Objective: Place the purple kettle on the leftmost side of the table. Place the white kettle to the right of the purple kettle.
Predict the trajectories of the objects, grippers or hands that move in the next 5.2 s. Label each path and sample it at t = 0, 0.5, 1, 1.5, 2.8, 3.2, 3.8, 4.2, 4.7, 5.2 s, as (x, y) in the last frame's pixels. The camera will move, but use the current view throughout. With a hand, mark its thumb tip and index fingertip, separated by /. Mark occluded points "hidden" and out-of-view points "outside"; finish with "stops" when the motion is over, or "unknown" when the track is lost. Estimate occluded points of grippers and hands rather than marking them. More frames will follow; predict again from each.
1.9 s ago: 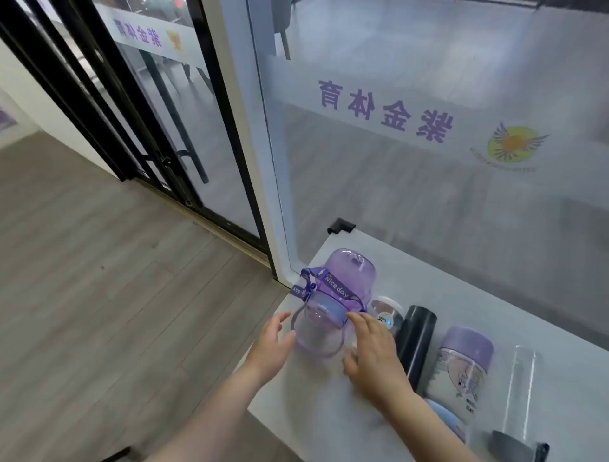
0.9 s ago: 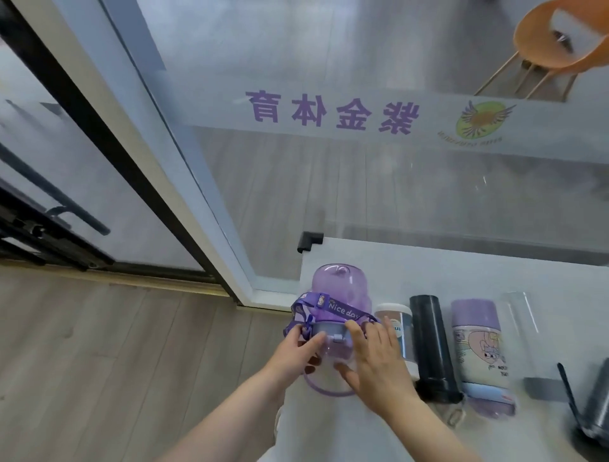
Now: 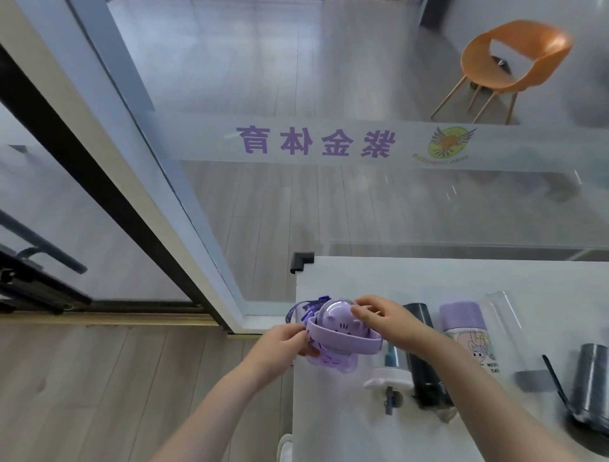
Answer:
translucent purple kettle with handle and strap: (335, 331) (336, 330) (336, 302) (335, 259) (337, 254) stops
small white kettle with ring loop: (390, 362) (390, 362) (390, 362) (390, 362) (390, 362) (390, 362) (402, 339) (409, 332) (402, 322) (396, 286)
left hand: (307, 335)/(320, 346) (321, 328)/(320, 304) (325, 290)/(327, 285) (325, 239)/(328, 242) (314, 344)/(308, 319) (317, 362)/(311, 335) stops
right hand: (353, 307)/(350, 305) (357, 352)/(361, 316) (355, 291)/(355, 280) (352, 240)/(350, 237) (388, 362)/(393, 329) (362, 396)/(390, 346) (384, 355)/(401, 329) (386, 316)/(407, 314) (384, 345)/(412, 308) (382, 301)/(414, 272)

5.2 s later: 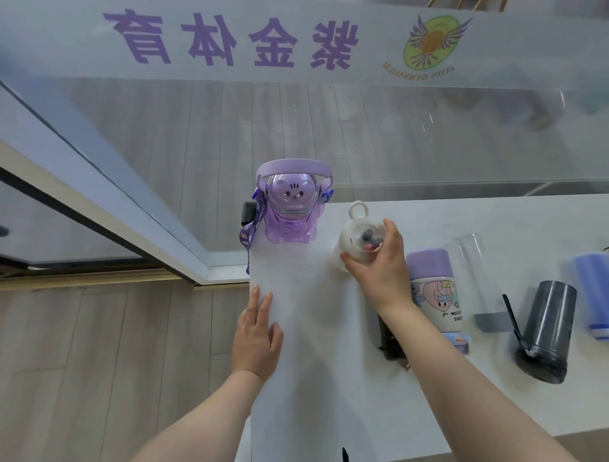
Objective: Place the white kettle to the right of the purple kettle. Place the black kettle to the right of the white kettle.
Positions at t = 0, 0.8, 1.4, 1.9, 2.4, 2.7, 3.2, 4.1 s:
small white kettle with ring loop: (358, 242) (356, 195) stops
black kettle with flip lid: (389, 335) (389, 335) (389, 335) (389, 335) (389, 335) (403, 313) (434, 311) (402, 273)
left hand: (276, 323)/(271, 295) (275, 323)/(270, 294) (275, 323)/(269, 295) (280, 327)/(267, 294) (307, 341)/(293, 312) stops
right hand: (343, 257)/(381, 221) (339, 202)/(374, 177) (384, 276)/(380, 255) (427, 348)/(384, 321) (394, 377)/(377, 326) (390, 367)/(378, 334) (413, 323)/(396, 288) (381, 297)/(377, 242)

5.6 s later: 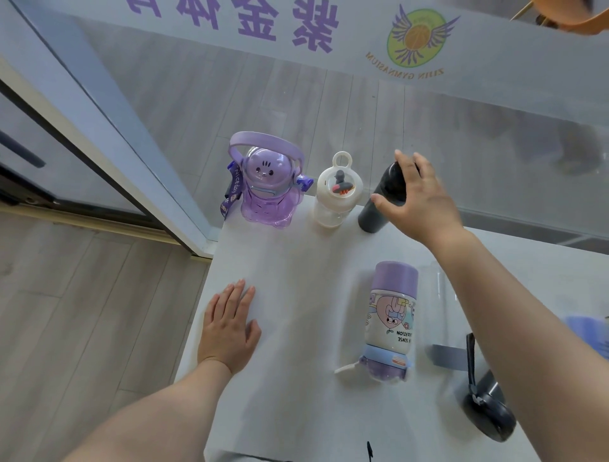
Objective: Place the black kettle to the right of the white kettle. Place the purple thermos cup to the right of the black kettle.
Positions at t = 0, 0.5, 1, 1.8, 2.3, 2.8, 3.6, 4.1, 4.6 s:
purple cartoon thermos cup: (390, 320) (390, 320) (390, 320) (377, 304) (393, 301) (408, 285) (444, 216) (446, 205) (446, 206)
right hand: (376, 197)/(399, 152) (388, 293)/(392, 261) (423, 339)/(375, 304) (368, 329)/(388, 280) (366, 324)/(387, 301) (373, 298)/(403, 296) (413, 228)/(449, 225) (414, 213)/(454, 211) (414, 217)/(453, 215)

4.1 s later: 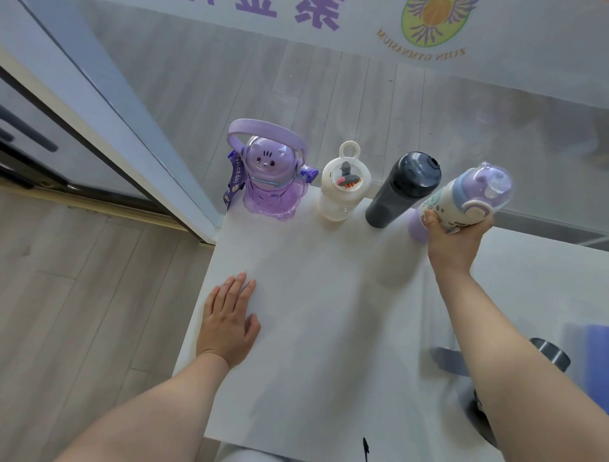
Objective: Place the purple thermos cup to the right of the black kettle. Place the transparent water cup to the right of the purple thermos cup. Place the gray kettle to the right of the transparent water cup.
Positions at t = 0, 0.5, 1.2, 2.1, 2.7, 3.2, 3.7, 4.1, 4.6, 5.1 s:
transparent water cup with gray cap: (442, 319) (442, 319) (442, 319) (510, 324) (534, 304) (517, 260) (512, 217) (507, 212) stops
left hand: (251, 315)/(250, 284) (251, 316)/(250, 284) (252, 316)/(248, 284) (367, 347)/(356, 315) stops
right hand: (425, 210)/(469, 208) (425, 213)/(468, 212) (451, 332)/(468, 304) (514, 364)/(524, 320) (534, 310)/(567, 280) (521, 269)/(557, 226) (525, 223)/(556, 184) (521, 220)/(554, 178) (552, 277)/(594, 238) (555, 403)/(509, 359)

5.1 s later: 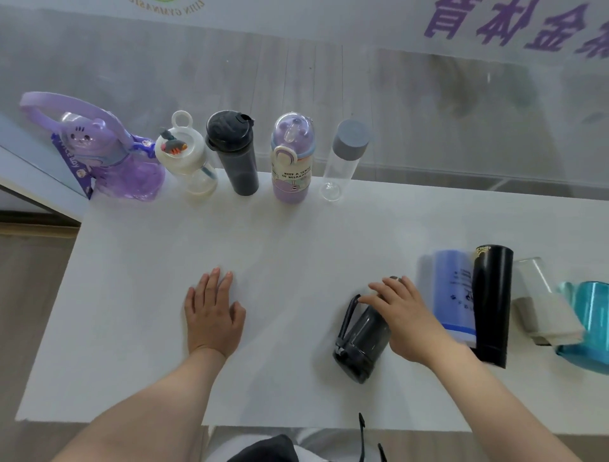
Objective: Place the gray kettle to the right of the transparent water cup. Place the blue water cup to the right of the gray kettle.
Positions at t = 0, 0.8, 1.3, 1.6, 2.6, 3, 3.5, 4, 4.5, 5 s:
dark gray kettle with strap: (366, 335) (359, 295) (395, 297) (395, 268) (391, 167) stops
light blue water cup: (454, 296) (454, 296) (454, 296) (454, 296) (454, 296) (454, 296) (454, 296) (454, 296) (469, 317) (487, 317)
left hand: (234, 305)/(227, 278) (235, 305)/(228, 278) (234, 305)/(228, 278) (233, 305)/(227, 279) (234, 305)/(227, 279) (234, 305)/(227, 279) (235, 307)/(228, 280) (246, 307)/(233, 280) (400, 356)/(398, 323) (493, 337)/(466, 300)
right hand: (396, 323)/(359, 292) (357, 319)/(370, 282) (367, 316)/(372, 304) (367, 290)/(372, 282) (370, 195)/(375, 181) (369, 197)/(379, 175) (400, 264)/(410, 239) (431, 328)/(461, 300) (444, 342)/(479, 306) (504, 314)/(494, 293)

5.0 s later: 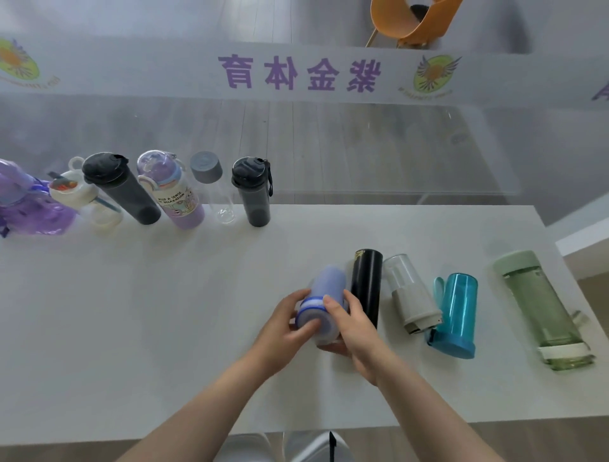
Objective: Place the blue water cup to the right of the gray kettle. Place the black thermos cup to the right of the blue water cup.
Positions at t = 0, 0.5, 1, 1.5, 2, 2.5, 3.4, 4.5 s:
light blue water cup: (322, 304) (335, 280) (334, 265) (315, 218) (295, 184) (291, 179) (295, 185) (295, 185)
black thermos cup with gold marking: (366, 288) (366, 288) (366, 288) (366, 288) (366, 288) (366, 288) (366, 288) (340, 280)
left hand: (318, 320)/(309, 292) (333, 270)/(328, 274) (254, 299)/(238, 284) (236, 316)/(235, 295) (236, 316)/(235, 292) (236, 316)/(235, 292) (265, 318)/(251, 294) (343, 296)/(338, 259)
right hand: (324, 297)/(340, 285) (323, 300)/(343, 251) (321, 282)/(346, 239) (304, 226)/(329, 192) (285, 188)/(309, 157) (280, 184)/(308, 149) (363, 331)/(325, 299) (336, 300)/(344, 263)

